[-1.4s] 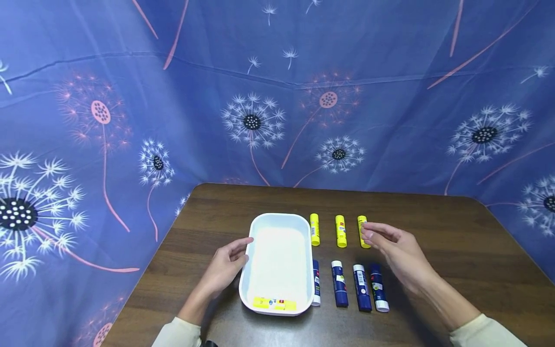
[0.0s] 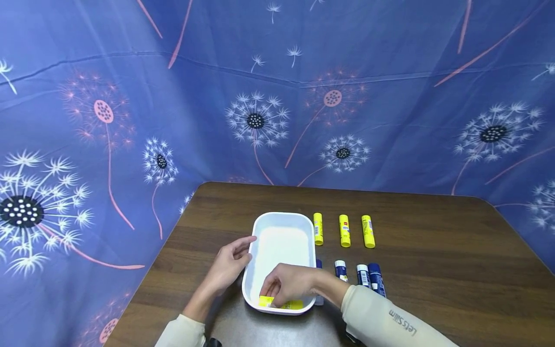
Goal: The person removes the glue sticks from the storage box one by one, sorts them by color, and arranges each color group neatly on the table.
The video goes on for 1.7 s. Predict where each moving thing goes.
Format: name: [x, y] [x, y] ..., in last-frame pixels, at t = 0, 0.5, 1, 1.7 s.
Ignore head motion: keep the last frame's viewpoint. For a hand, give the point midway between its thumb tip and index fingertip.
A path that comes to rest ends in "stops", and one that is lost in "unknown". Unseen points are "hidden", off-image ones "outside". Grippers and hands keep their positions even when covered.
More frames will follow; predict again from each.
yellow glue stick: [281, 304] [285, 272] [340, 218] hidden
right hand: [273, 308] [277, 268] [338, 208] unknown

